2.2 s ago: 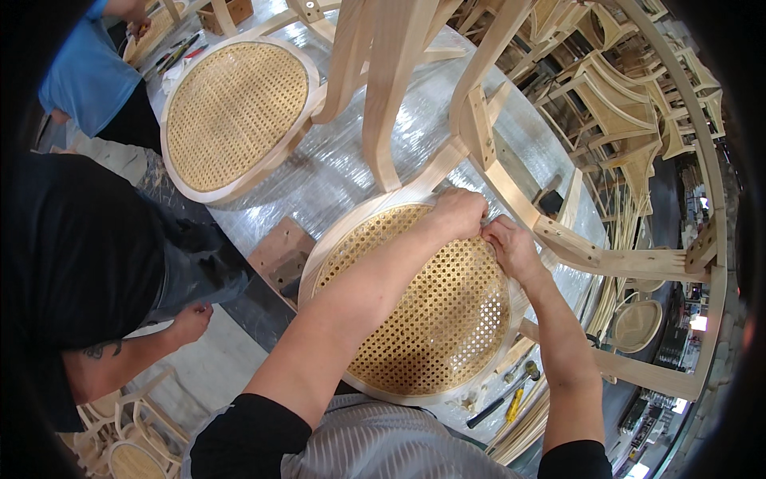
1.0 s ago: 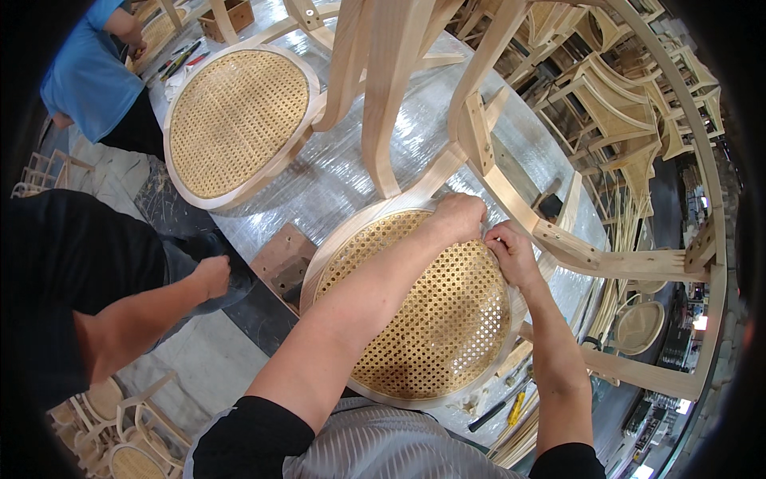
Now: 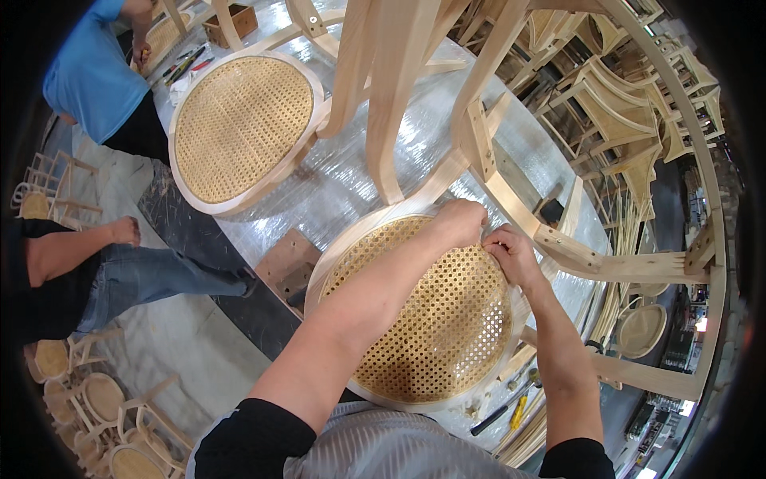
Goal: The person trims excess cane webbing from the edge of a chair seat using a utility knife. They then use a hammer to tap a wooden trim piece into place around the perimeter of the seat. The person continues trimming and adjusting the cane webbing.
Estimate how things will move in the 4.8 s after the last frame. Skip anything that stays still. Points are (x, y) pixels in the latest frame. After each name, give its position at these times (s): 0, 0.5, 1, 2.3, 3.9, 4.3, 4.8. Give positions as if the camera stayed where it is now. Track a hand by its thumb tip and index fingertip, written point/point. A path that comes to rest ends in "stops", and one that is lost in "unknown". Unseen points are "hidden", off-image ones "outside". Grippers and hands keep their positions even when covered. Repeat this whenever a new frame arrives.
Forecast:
left hand: (473, 232)/(482, 222) (475, 235)/(480, 223) (483, 247)/(477, 227) (475, 238)/(473, 223) (481, 240)/(485, 235) (488, 239)/(491, 232) (493, 258)/(489, 255)
right hand: (487, 247)/(485, 242) (493, 239)/(491, 237) (494, 242)/(494, 246) (490, 243)/(490, 244) (489, 254)/(493, 250) (503, 247)/(504, 247) (499, 257)/(495, 257)

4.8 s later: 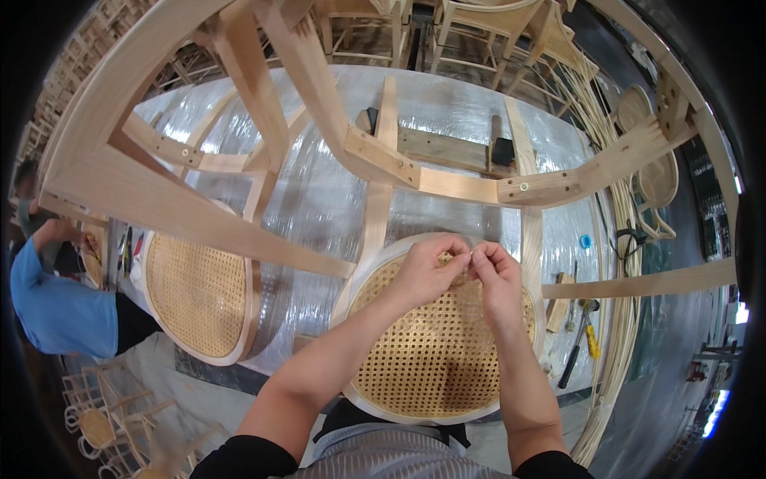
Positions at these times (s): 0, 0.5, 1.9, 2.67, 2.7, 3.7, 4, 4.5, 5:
left hand: (467, 257)/(463, 255) (459, 266)/(458, 259) (444, 233)/(450, 234) (443, 238)/(449, 230) (442, 238)/(449, 230) (460, 250)/(455, 235) (456, 247)/(451, 235) stops
right hand: (474, 250)/(470, 252) (470, 267)/(469, 262) (469, 247)/(472, 249) (464, 243)/(469, 245) (464, 243)/(469, 245) (511, 245)/(515, 242) (514, 236)/(521, 229) stops

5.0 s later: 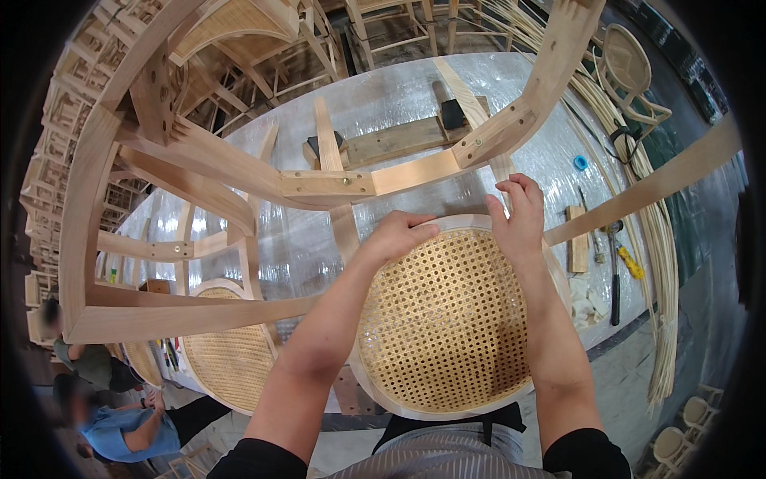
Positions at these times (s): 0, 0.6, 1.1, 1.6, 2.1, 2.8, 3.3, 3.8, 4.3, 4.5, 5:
mallet with black and yellow head: (614, 266) (614, 266) (610, 257) (613, 290) (484, 250) (474, 247) (477, 242) (478, 241) (477, 241) (474, 242) (472, 245)
left hand: (441, 230)/(433, 220) (438, 232)/(433, 220) (434, 229)/(434, 221) (410, 219)/(405, 221) (418, 211)/(414, 214) stops
right hand: (491, 198)/(501, 185) (498, 211)/(507, 198) (613, 290)/(624, 284) (605, 337)/(600, 330) (502, 310)/(500, 287) (495, 305)/(495, 282) stops

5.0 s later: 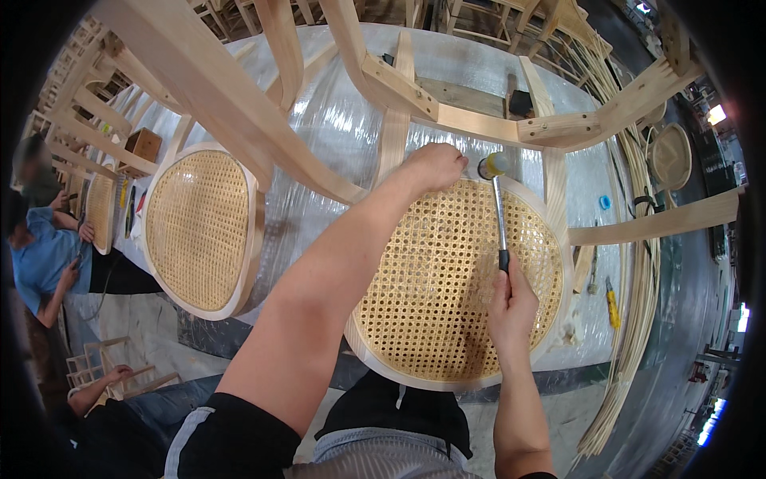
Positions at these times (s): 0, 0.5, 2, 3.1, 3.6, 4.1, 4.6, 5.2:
mallet with black and yellow head: (499, 213) (502, 212) (502, 212) (516, 205) (506, 212) (504, 212) (497, 212) (606, 361)
wooden wedge block: (583, 266) (583, 266) (583, 266) (583, 266) (583, 266) (583, 266) (583, 266) (595, 249)
left hand: (466, 158)/(456, 165) (466, 157)/(456, 164) (459, 152)/(453, 161) (459, 153)/(452, 160) (458, 154)/(452, 162) (458, 154)/(452, 161) (461, 153)/(452, 159) (597, 284)/(598, 253)
right hand: (504, 274)/(512, 250) (507, 272)/(516, 246) (509, 273)/(518, 247) (513, 270)/(522, 243) (511, 273)/(518, 248) (512, 273)/(521, 246) (509, 278)/(515, 252) (575, 375)/(569, 377)

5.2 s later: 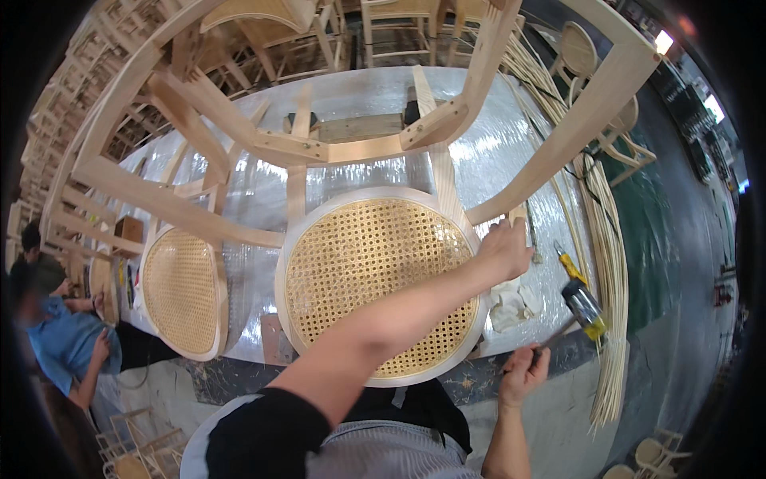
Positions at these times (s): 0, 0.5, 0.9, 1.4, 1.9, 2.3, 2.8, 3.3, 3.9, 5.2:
mallet with black and yellow head: (563, 328) (572, 337) (539, 338) (478, 343) (464, 302) (420, 184) (426, 172) (438, 167) (425, 174) (430, 180)
wooden wedge block: (519, 223) (540, 231) (363, 178) (388, 166) (383, 165) (381, 164) (383, 164) (378, 164) (382, 163) (367, 166)
left hand: (530, 255)/(523, 225) (533, 257)/(518, 210) (392, 208)/(366, 160) (391, 190)/(389, 154) (384, 190)/(384, 150) (385, 190)/(385, 151) (385, 190)/(383, 157) (380, 192)/(381, 149) (382, 191)/(385, 151) (374, 191)/(372, 153)
right hand: (529, 350)/(524, 353) (544, 357)/(540, 361) (518, 363)/(516, 367) (456, 368)/(456, 372) (451, 346)/(451, 335) (444, 259)/(446, 222) (444, 249)/(445, 213) (449, 247)/(451, 210) (451, 245)/(451, 209) (453, 254)/(456, 220)

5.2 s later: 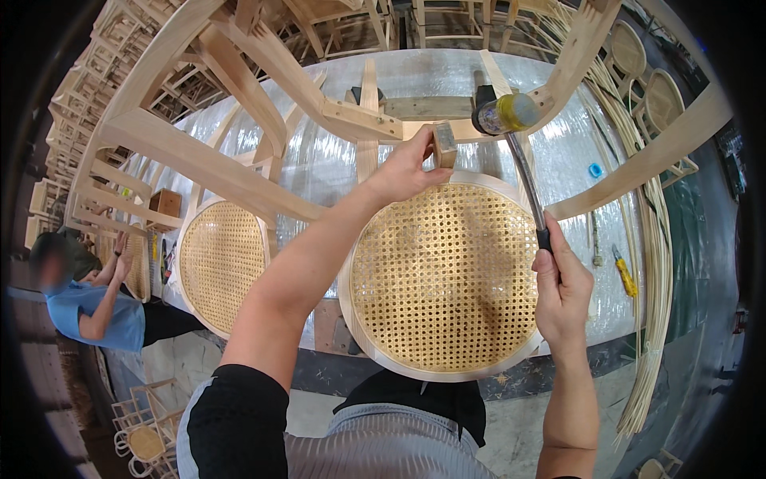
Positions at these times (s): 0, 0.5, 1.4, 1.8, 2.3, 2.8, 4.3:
mallet with black and yellow head: (523, 170) (512, 167) (492, 177) (481, 173) (504, 156) (487, 165) (484, 167)
right hand: (542, 251)/(546, 214) (528, 252)/(533, 212) (521, 250)/(524, 207) (519, 254)/(520, 211) (530, 242)/(536, 198) (521, 244)/(522, 203) (521, 242)/(523, 200)

